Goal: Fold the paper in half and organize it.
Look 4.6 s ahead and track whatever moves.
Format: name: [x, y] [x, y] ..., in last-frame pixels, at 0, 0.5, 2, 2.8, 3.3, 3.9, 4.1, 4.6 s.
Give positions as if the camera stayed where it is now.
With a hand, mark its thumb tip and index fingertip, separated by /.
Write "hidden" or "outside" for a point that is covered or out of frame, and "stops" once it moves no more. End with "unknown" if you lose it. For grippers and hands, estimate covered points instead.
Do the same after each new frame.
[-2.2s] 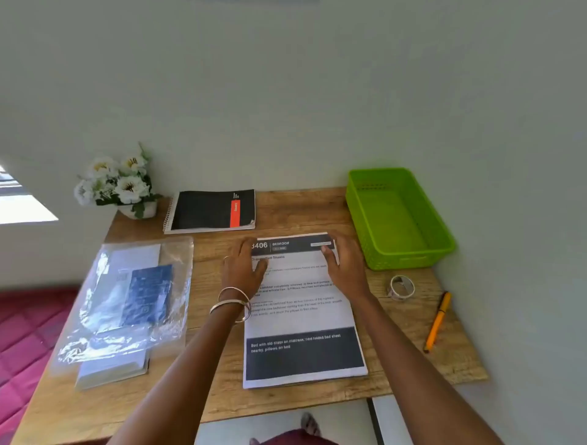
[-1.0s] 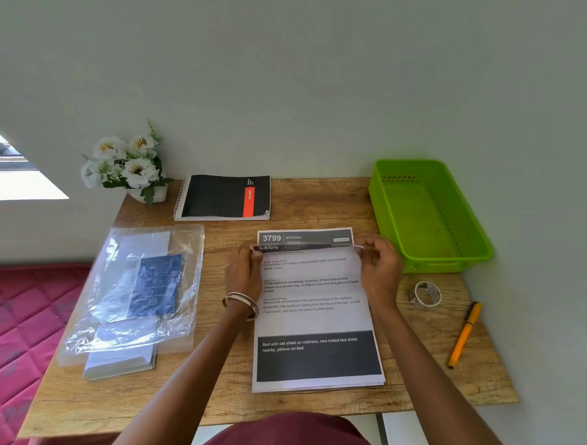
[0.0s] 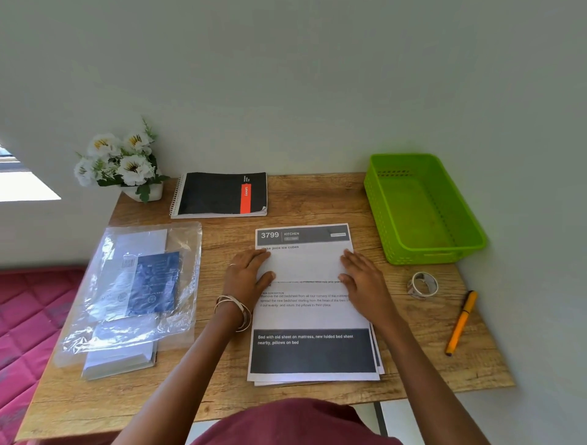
printed paper sheet numbered 3406: [309, 306] [312, 309] [307, 278] [303, 266] [302, 264] [303, 267] [304, 263] [305, 252]
left hand: [271, 271]/[265, 251] [276, 274]/[273, 247] [262, 259]/[259, 258] [270, 293]/[262, 260] [266, 300]/[272, 282] [278, 305]/[269, 288] [278, 288]/[270, 290] [259, 258]/[252, 235]
right hand: [341, 273]/[343, 255] [339, 274]/[339, 241] [341, 333]/[336, 301] [326, 261]/[324, 254] [306, 295]/[306, 283] [345, 298]/[346, 283] [341, 298]/[339, 279] [342, 251]/[343, 235]

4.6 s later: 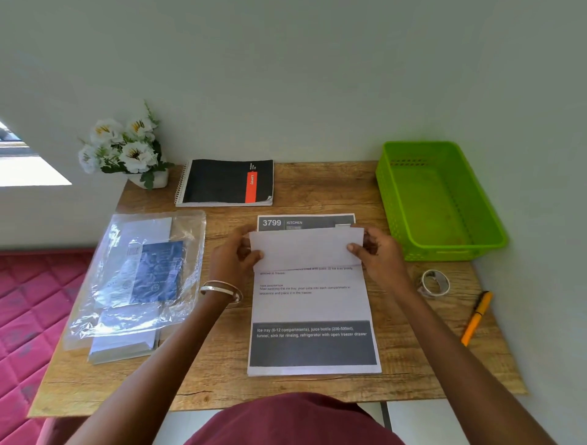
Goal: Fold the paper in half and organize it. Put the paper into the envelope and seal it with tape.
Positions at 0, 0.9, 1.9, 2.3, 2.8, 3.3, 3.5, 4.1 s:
printed paper sheet numbered 3406: [306, 248] [307, 251] [309, 240] [309, 278] [300, 281] stops
left hand: [262, 250]/[255, 226] [284, 274]/[276, 251] [262, 243]/[262, 240] [266, 278]/[259, 253] [265, 283]/[270, 276] [243, 306]/[248, 286] [169, 309]/[174, 300] [85, 348]/[98, 329]
right hand: [348, 245]/[350, 228] [334, 263]/[338, 237] [355, 236]/[357, 232] [351, 259]/[355, 254] [320, 285]/[318, 273] [325, 281]/[328, 269] [249, 299]/[249, 290] [142, 354]/[142, 346]

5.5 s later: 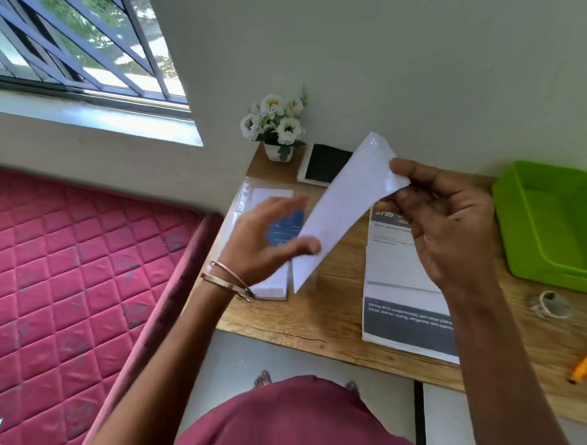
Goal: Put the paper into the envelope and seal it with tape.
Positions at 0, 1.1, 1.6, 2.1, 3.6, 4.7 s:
printed paper sheet numbered 3406: [399, 264] [399, 264] hidden hidden [472, 244] [445, 254]
white envelope: [347, 204] [382, 262] [384, 260] [371, 260] [334, 248] [340, 246]
left hand: [322, 243]/[310, 200] [364, 227]/[366, 237] [380, 228]/[376, 232] [392, 286]/[401, 224] [369, 269]/[363, 216] [380, 275]/[377, 218]
right hand: [397, 189]/[394, 165] [465, 260]/[466, 244] [441, 255]/[438, 238] [417, 256]/[415, 253] [538, 269]/[544, 264] [484, 253]/[494, 247]

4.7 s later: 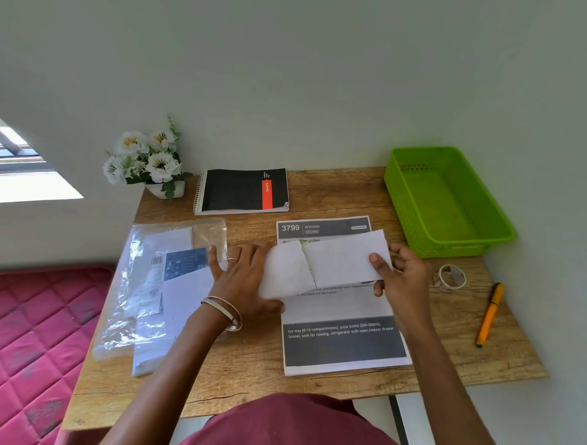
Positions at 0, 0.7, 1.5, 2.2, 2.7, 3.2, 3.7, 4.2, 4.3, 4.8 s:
white envelope: [238, 283] [256, 287] [278, 302] [280, 260] [315, 229] [323, 278] [323, 279] [310, 282] stops
left hand: [287, 301]/[272, 240] [300, 304]/[287, 240] [318, 294]/[284, 235] [257, 179]/[262, 188] [254, 214]/[257, 210] [262, 278]/[266, 267] [275, 279]/[263, 262] [377, 277]/[377, 269] [407, 283]/[407, 274] [434, 274]/[432, 274]
right hand: [373, 252]/[381, 243] [313, 269]/[303, 267] [323, 270]/[327, 262] [295, 295]/[293, 269] [366, 244]/[366, 236] [354, 291]/[349, 278] [363, 291]/[361, 280] [451, 294]/[450, 283] [444, 286]/[448, 281] [449, 291]/[443, 285]

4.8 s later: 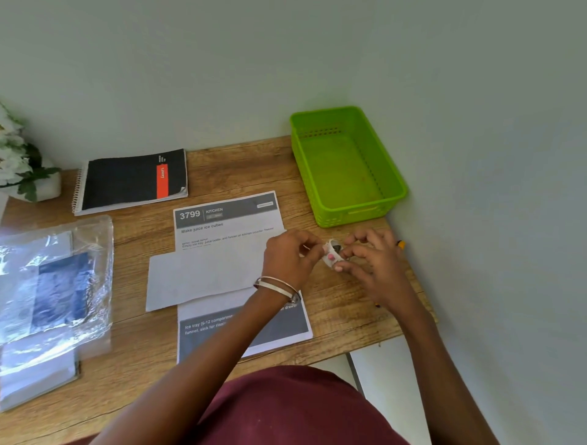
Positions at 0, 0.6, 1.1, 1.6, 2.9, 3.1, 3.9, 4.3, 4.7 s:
small tape roll: [334, 253] [358, 251] stops
piece of patterned tape: hidden [312, 249] [278, 250] [275, 238] [278, 235] [278, 235] [280, 236] [280, 236] [281, 241]
left hand: [324, 245]/[322, 245] [301, 243]/[305, 244] [271, 250]/[275, 239] [264, 236]/[262, 232] [272, 229]/[254, 222] [273, 230]/[255, 223] stops
right hand: [334, 261]/[336, 255] [350, 267]/[362, 258] [278, 261]/[284, 250] [276, 236]/[295, 230] [281, 235]/[284, 231] [284, 243]/[281, 235] [298, 269]/[288, 239] [294, 271]/[283, 241] [307, 274]/[286, 238]

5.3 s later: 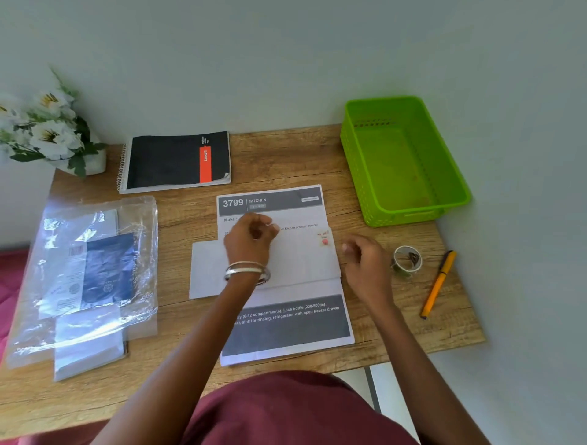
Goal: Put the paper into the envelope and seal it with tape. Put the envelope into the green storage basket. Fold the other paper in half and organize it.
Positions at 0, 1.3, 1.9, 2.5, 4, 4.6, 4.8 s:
printed paper sheet numbered 3799: [281, 294] [281, 294] [281, 294] [281, 294] [269, 274] [271, 286] [267, 291]
white envelope: [272, 261] [395, 160] [412, 171] [406, 175] stops
piece of patterned tape: [324, 239] [478, 193] [457, 191] [443, 199] stops
left hand: [278, 226]/[271, 222] [282, 169]/[282, 155] [343, 199]/[345, 189] [295, 215]/[295, 204] [233, 245]/[213, 209] [231, 249]/[227, 229] [232, 252]/[227, 230]
right hand: [346, 245]/[346, 235] [461, 200]/[463, 196] [444, 193]/[448, 203] [363, 226]/[366, 241] [314, 202]/[317, 193] [319, 240]/[294, 220] [256, 256]/[248, 230]

